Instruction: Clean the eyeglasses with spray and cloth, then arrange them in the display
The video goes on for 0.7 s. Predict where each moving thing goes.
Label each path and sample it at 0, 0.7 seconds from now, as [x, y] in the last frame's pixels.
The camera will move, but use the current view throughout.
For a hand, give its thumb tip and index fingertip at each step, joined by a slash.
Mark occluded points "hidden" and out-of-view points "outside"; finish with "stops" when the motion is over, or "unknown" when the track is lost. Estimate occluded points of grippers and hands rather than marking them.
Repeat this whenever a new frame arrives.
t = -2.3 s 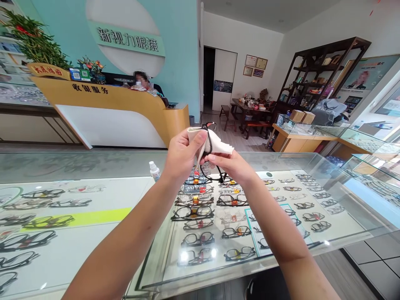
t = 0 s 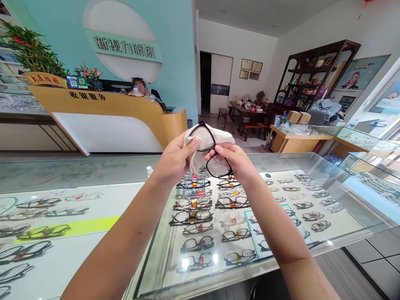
left hand: [204, 138]/[207, 138] [214, 146]/[204, 136]

